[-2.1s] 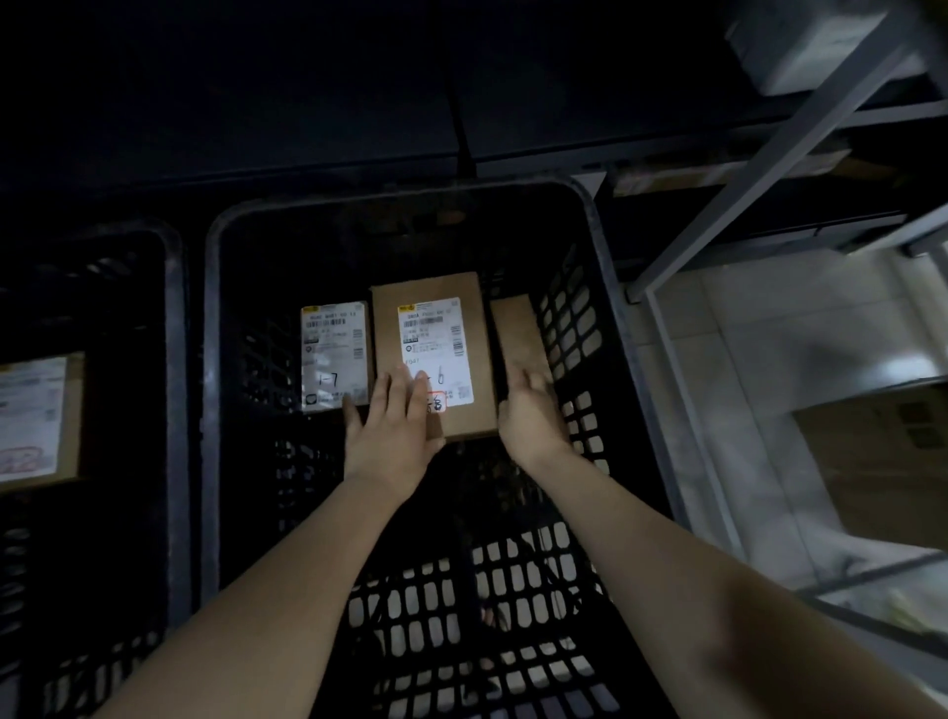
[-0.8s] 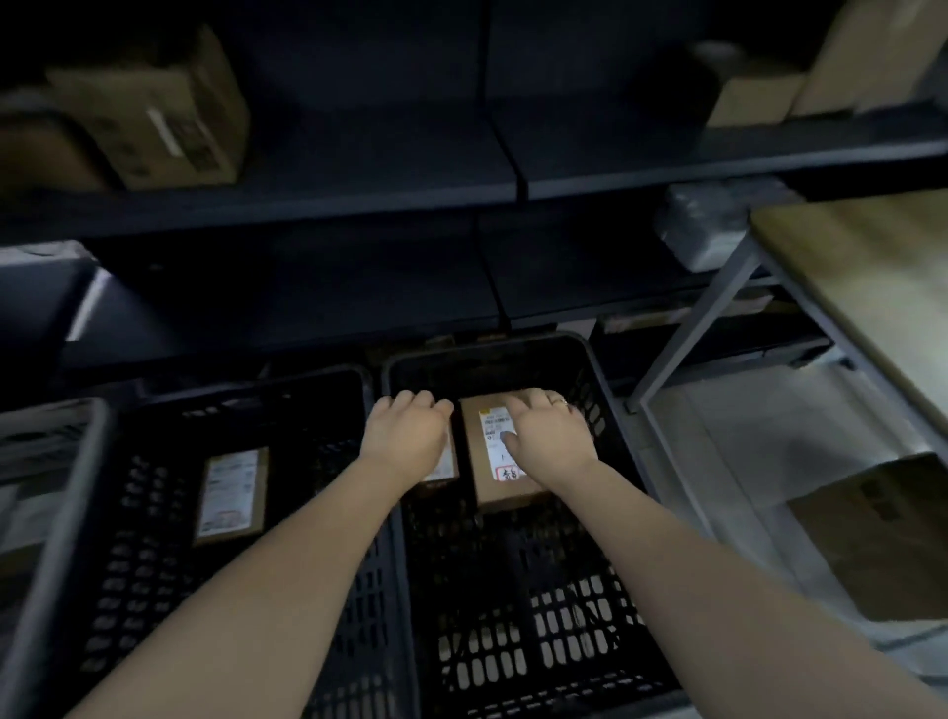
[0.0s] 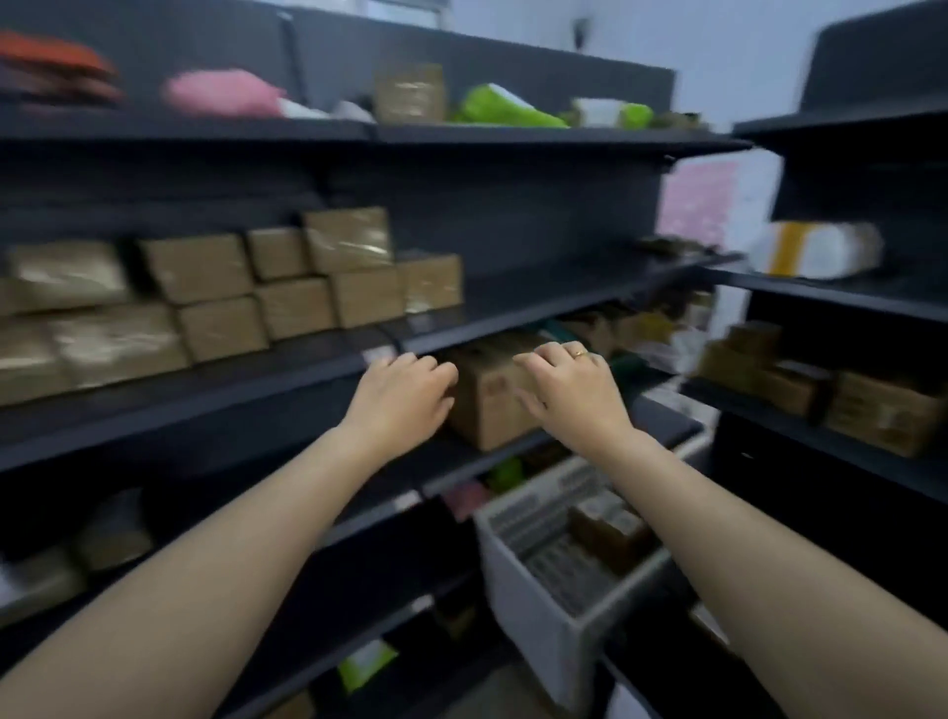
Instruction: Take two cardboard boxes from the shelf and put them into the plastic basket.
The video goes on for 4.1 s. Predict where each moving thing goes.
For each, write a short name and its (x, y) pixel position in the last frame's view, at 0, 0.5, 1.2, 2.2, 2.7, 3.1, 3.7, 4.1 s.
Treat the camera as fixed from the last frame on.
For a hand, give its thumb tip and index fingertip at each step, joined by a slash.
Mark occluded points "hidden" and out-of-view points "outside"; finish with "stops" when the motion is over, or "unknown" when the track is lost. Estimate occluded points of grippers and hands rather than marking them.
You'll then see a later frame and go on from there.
left hand: (458, 391)/(455, 374) outside outside outside outside outside outside outside
right hand: (522, 403)/(528, 379) outside outside outside outside outside outside outside

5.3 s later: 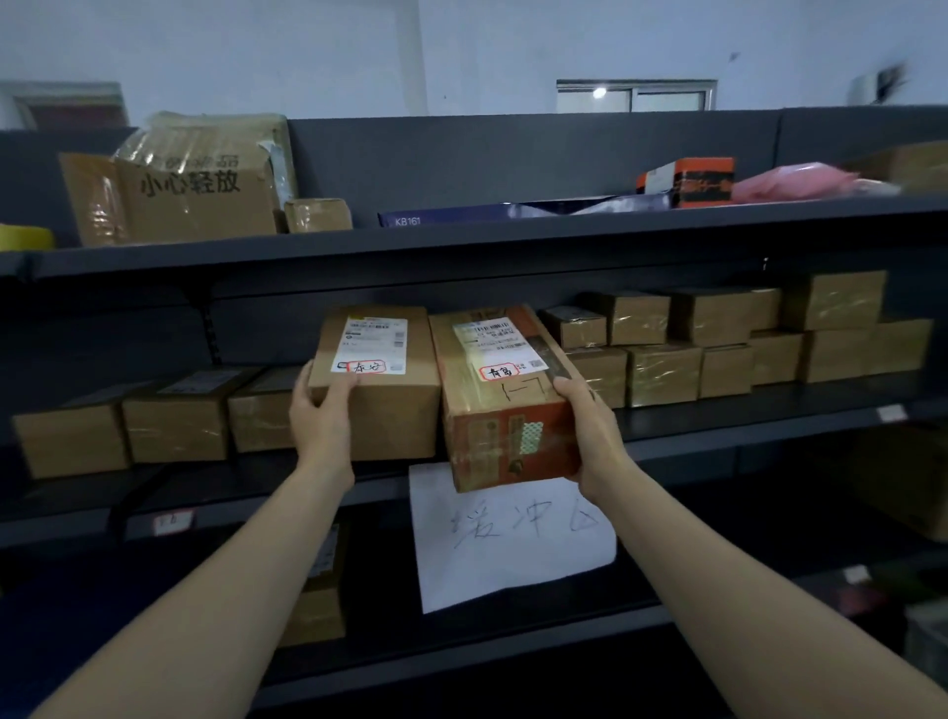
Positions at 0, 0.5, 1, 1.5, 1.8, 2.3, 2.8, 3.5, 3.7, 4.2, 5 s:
orange-printed cardboard box: (504, 397) (910, 457) outside outside outside outside outside outside outside outside outside
plain cardboard box with white label: (376, 383) (740, 430) outside outside outside outside outside outside outside outside outside
left hand: (354, 370)/(319, 355) (733, 404)/(688, 356) outside outside outside outside outside outside outside outside outside
right hand: (552, 382)/(544, 387) outside outside outside outside outside outside outside unknown

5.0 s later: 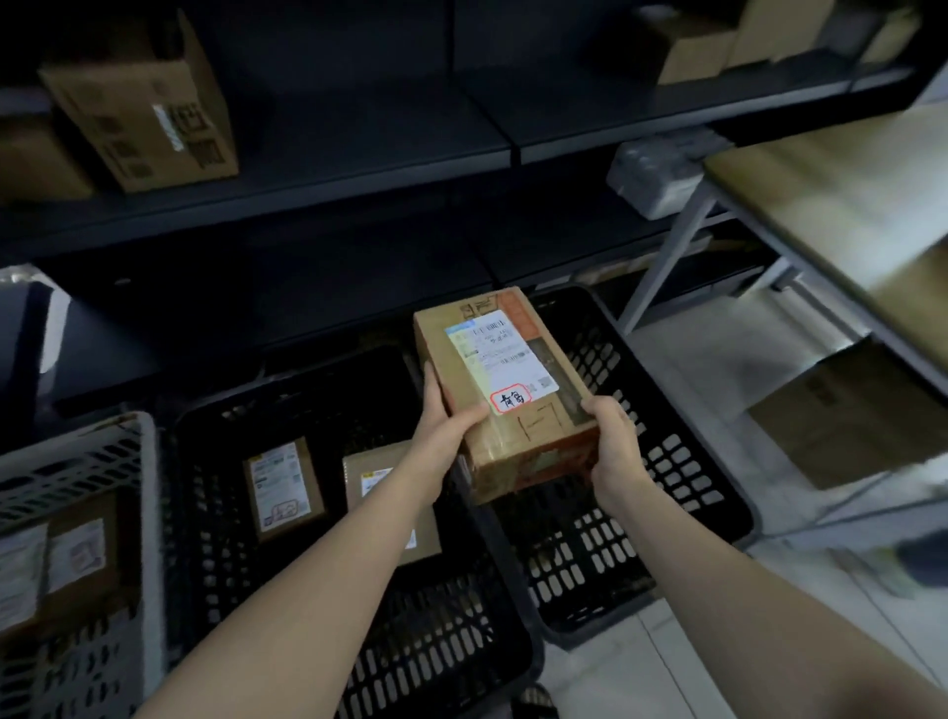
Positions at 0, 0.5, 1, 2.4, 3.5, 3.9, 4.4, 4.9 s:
orange-printed cardboard box: (507, 393) (619, 483) (557, 526) (527, 503) stops
plain cardboard box with white label: (391, 501) (391, 501) (391, 501) (386, 503) (370, 517) (389, 518) (389, 525) (390, 526)
left hand: (493, 403)/(442, 352) (587, 492)/(541, 456) (541, 502)/(520, 474) (363, 514)/(351, 508) (341, 491)/(342, 489) (357, 499)/(376, 475) (345, 501)/(368, 485) (314, 519)/(328, 502)
right hand: (573, 396)/(571, 409) (630, 474)/(633, 479) (558, 520)/(558, 502) (394, 497)/(423, 472) (373, 534)/(389, 543) (376, 553)/(401, 565) (389, 539)/(399, 548) (401, 531)/(399, 547)

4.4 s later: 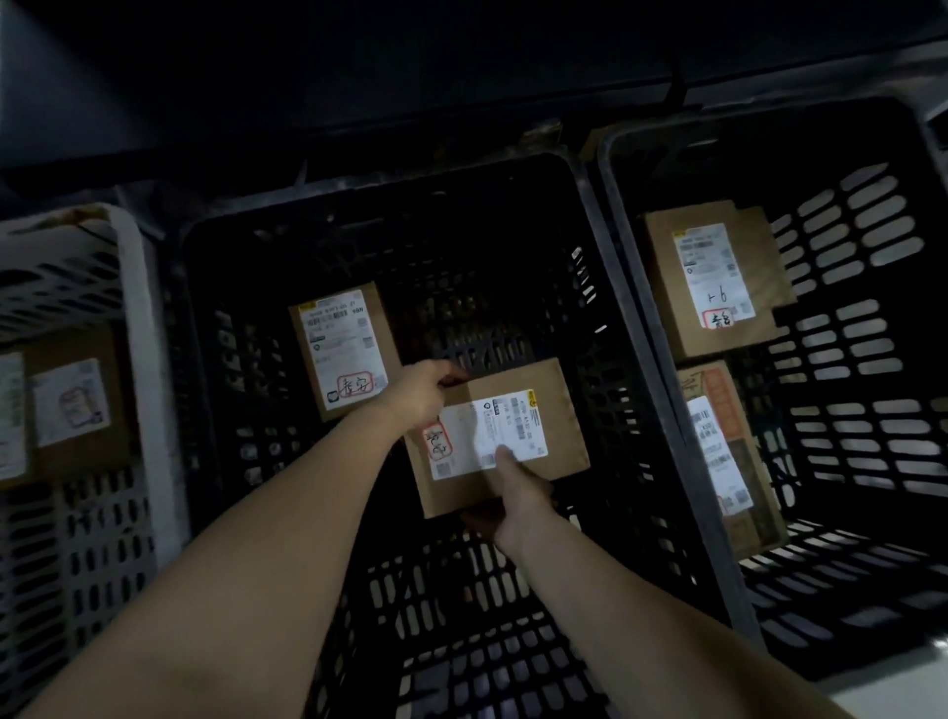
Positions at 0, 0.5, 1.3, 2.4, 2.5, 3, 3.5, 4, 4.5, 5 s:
plain cardboard box with white label: (495, 434) (494, 433) (496, 432) (499, 430) (495, 429) (493, 430) (489, 430) (463, 410) (477, 408) (471, 389)
left hand: (433, 390)/(462, 370) (390, 406)/(406, 385) (391, 396)/(409, 391) (406, 378)/(412, 381) (398, 374)/(411, 355) (390, 383)/(395, 360) (392, 384)/(392, 336) (390, 383)/(394, 347) (374, 389)/(386, 343) (381, 391)/(370, 341)
right hand: (489, 449)/(495, 457) (507, 442)/(494, 456) (464, 451)/(495, 458) (475, 442)/(510, 474) (481, 438)/(507, 469) (493, 438)/(513, 459) (536, 423)/(509, 427) (496, 406)/(509, 391) (499, 392)/(538, 354) (472, 371)/(532, 327)

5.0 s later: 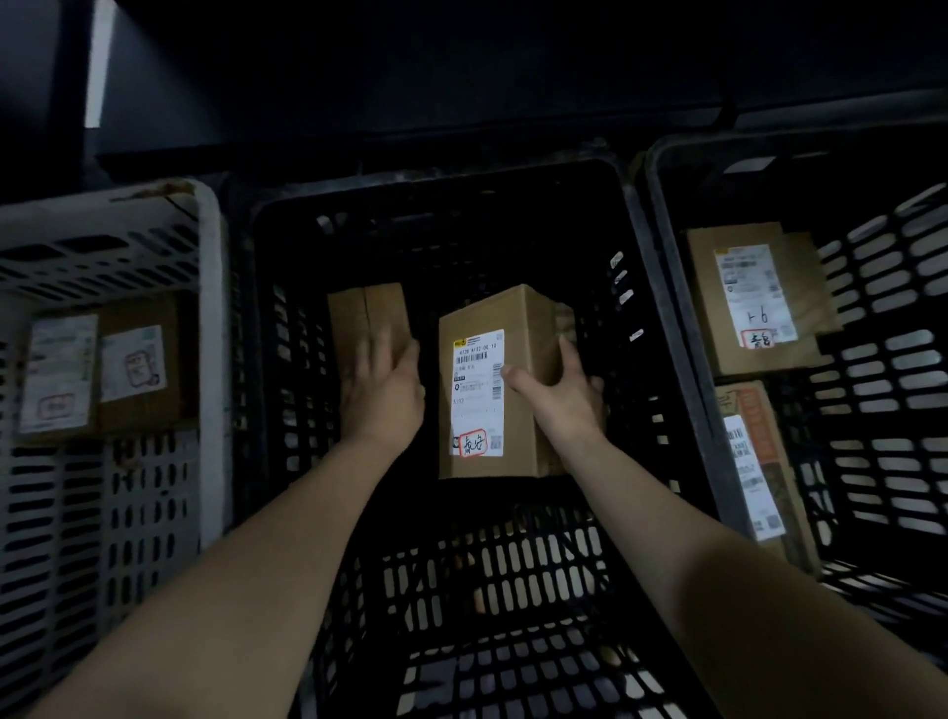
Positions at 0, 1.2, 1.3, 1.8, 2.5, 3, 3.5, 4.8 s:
orange-printed cardboard box: (764, 477) (764, 477) (764, 477) (764, 477) (764, 477) (772, 505) (726, 504) (715, 506)
plain cardboard box with white label: (501, 385) (501, 373) (514, 382) (488, 312) (527, 316) stops
cardboard box marked 1-6: (752, 298) (752, 298) (752, 298) (752, 298) (752, 298) (752, 298) (752, 298) (803, 291)
left hand: (414, 379)/(408, 331) (394, 390)/(391, 354) (384, 387)/(381, 347) (447, 398)/(452, 334) (561, 300)/(570, 263) (799, 409)/(778, 369) (738, 409)/(698, 393) (747, 307)/(726, 313)
right hand: (504, 366)/(566, 330) (493, 395)/(582, 423) (508, 403)/(573, 438) (480, 360)/(512, 357) (601, 320)/(604, 294) (802, 441)/(796, 415) (752, 440)/(740, 430) (814, 321)/(819, 338)

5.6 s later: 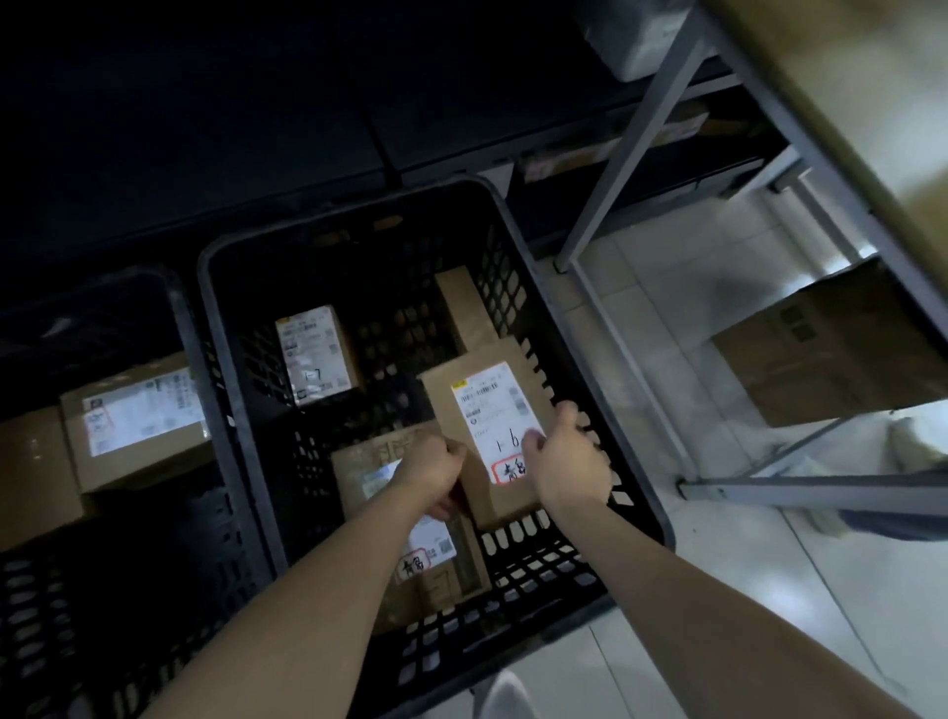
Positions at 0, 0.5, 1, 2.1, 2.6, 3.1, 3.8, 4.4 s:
cardboard box marked 1-6: (498, 428) (511, 494) (508, 484) (508, 484) (508, 484) (508, 484) (508, 484) hidden
small narrow cardboard box: (467, 310) (467, 310) (463, 306) (379, 341) (360, 317) (306, 330) hidden hidden
left hand: (458, 447)/(452, 463) (446, 449)/(438, 402) (398, 374)/(388, 344) (356, 387)/(345, 331) (313, 322)/(309, 298) (321, 352)/(312, 331) outside unknown
right hand: (538, 429)/(563, 412) (472, 442)/(467, 411) (458, 345)/(471, 313) (380, 368)/(402, 338) (385, 343)/(396, 322) (344, 349)/(364, 329) outside unknown

